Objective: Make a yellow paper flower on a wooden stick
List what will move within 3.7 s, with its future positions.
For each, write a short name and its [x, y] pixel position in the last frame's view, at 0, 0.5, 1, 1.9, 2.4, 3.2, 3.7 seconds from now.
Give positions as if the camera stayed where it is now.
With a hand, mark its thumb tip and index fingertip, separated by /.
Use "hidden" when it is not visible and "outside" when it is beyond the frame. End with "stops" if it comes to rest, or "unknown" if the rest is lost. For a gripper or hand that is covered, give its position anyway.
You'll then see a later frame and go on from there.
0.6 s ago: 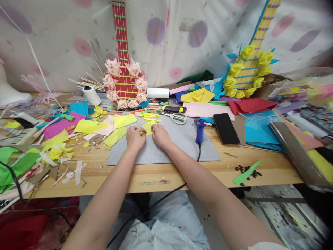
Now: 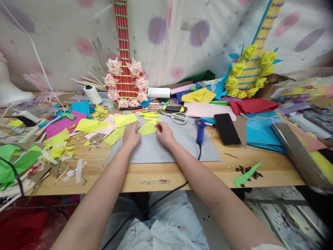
left hand: [137, 131]/[140, 123] [139, 129]/[147, 129] [140, 134]/[146, 128] [146, 133]/[147, 133] [145, 132]/[144, 125] [145, 133]/[145, 132] [146, 133]/[146, 132]
right hand: [159, 130]/[155, 127] [160, 130]/[157, 127] [157, 130]/[153, 126] [149, 133]/[149, 129] stops

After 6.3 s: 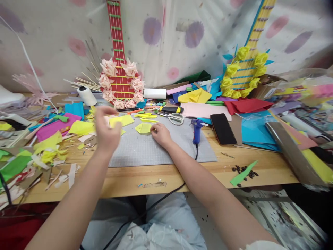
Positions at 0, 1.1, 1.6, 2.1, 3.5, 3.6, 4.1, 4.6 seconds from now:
left hand: [129, 125]/[128, 116] [141, 133]/[139, 128] [139, 134]/[138, 128] [140, 134]/[143, 133] [137, 135]/[136, 129] [138, 132]/[136, 127] [148, 130]/[145, 124] [145, 127]/[146, 126]
right hand: [153, 131]/[150, 131] [153, 133]/[150, 129] [152, 133]/[151, 130] [152, 132]/[150, 132] [154, 134]/[152, 129] [155, 133]/[154, 127] [161, 127]/[163, 123] [162, 127]/[165, 122]

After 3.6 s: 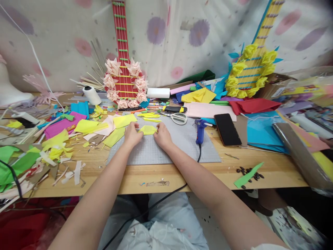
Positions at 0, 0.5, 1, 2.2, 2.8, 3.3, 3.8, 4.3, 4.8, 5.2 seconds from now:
left hand: [141, 132]/[139, 126] [151, 129]/[148, 123] [148, 127]/[149, 125] [144, 135]/[146, 128] [145, 132]/[144, 127] [145, 132]/[143, 125] [145, 132]/[143, 127] [147, 132]/[148, 132] [143, 134]/[148, 133] [142, 134]/[147, 132]
right hand: [157, 132]/[156, 127] [164, 126]/[166, 122] [165, 126]/[168, 121] [156, 133]/[154, 131] [155, 132]/[154, 128] [155, 132]/[154, 130] [155, 131]/[154, 130] [152, 132]/[154, 131] [156, 133]/[153, 131] [159, 128]/[158, 124]

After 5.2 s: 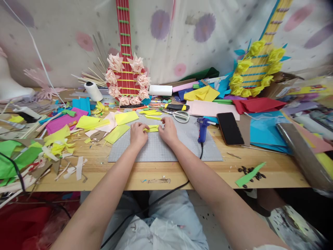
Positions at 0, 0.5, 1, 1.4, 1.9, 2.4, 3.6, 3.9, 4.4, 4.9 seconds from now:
yellow paper piece with tapered ends: [153, 128] [153, 128] [153, 130] [153, 130] [149, 127] [145, 124] [143, 124] [143, 124] [145, 125] [146, 127]
left hand: [144, 131]/[149, 129] [149, 127]/[148, 122] [147, 129]/[149, 129] [149, 130]/[149, 130] [145, 127]/[144, 122] [147, 122]/[147, 123] [150, 124]/[149, 123] [148, 123]/[147, 123] [144, 122]/[144, 122] [139, 122]/[139, 122]
right hand: [161, 126]/[160, 121] [157, 128]/[157, 125] [161, 129]/[157, 127] [156, 127]/[158, 128] [155, 129]/[154, 125] [149, 129]/[151, 126] [149, 125]/[150, 127] [150, 126]/[151, 129] [151, 127]/[156, 130] [153, 128]/[155, 130]

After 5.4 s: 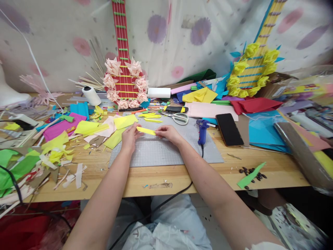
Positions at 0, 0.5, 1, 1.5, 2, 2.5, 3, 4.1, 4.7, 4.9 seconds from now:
yellow paper piece with tapered ends: [146, 131] [148, 129] [150, 123] [154, 123] stops
rectangular yellow paper piece: [126, 122] [126, 122] [126, 122] [126, 122] [126, 122] [126, 122] [128, 121] [152, 133] stops
left hand: [138, 124]/[140, 126] [142, 127]/[139, 127] [143, 123]/[136, 121] [141, 123]/[138, 120] [123, 134]/[120, 134] [119, 131]/[120, 127] [121, 125]/[122, 123] [130, 131]/[127, 124] [146, 138]/[145, 127] [143, 134]/[141, 126]
right hand: [154, 133]/[155, 133] [156, 130]/[158, 131] [166, 121]/[167, 123] [167, 122]/[168, 124] [166, 124]/[166, 125] [165, 125]/[165, 126] [165, 125]/[165, 126] [160, 136]/[159, 136] [159, 135]/[158, 136] [157, 134]/[156, 131]

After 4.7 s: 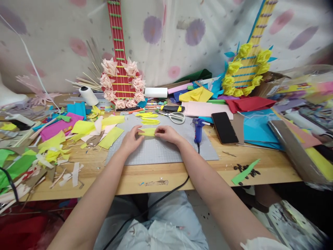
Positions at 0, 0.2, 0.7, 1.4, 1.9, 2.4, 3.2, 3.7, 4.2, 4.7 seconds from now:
left hand: [142, 137]/[142, 126] [140, 133]/[138, 125] [137, 130]/[134, 124] [138, 130]/[134, 123] [139, 130]/[139, 130] [141, 131]/[144, 130] [144, 134]/[144, 131] [137, 134]/[143, 130] [143, 134]/[143, 130] [140, 136]/[138, 125]
right hand: [155, 134]/[155, 135] [154, 133]/[153, 130] [155, 131]/[154, 126] [155, 129]/[156, 126] [157, 129]/[154, 127] [156, 129]/[154, 129] [152, 133]/[154, 129] [152, 132]/[154, 129] [155, 134]/[154, 130] [161, 130]/[158, 124]

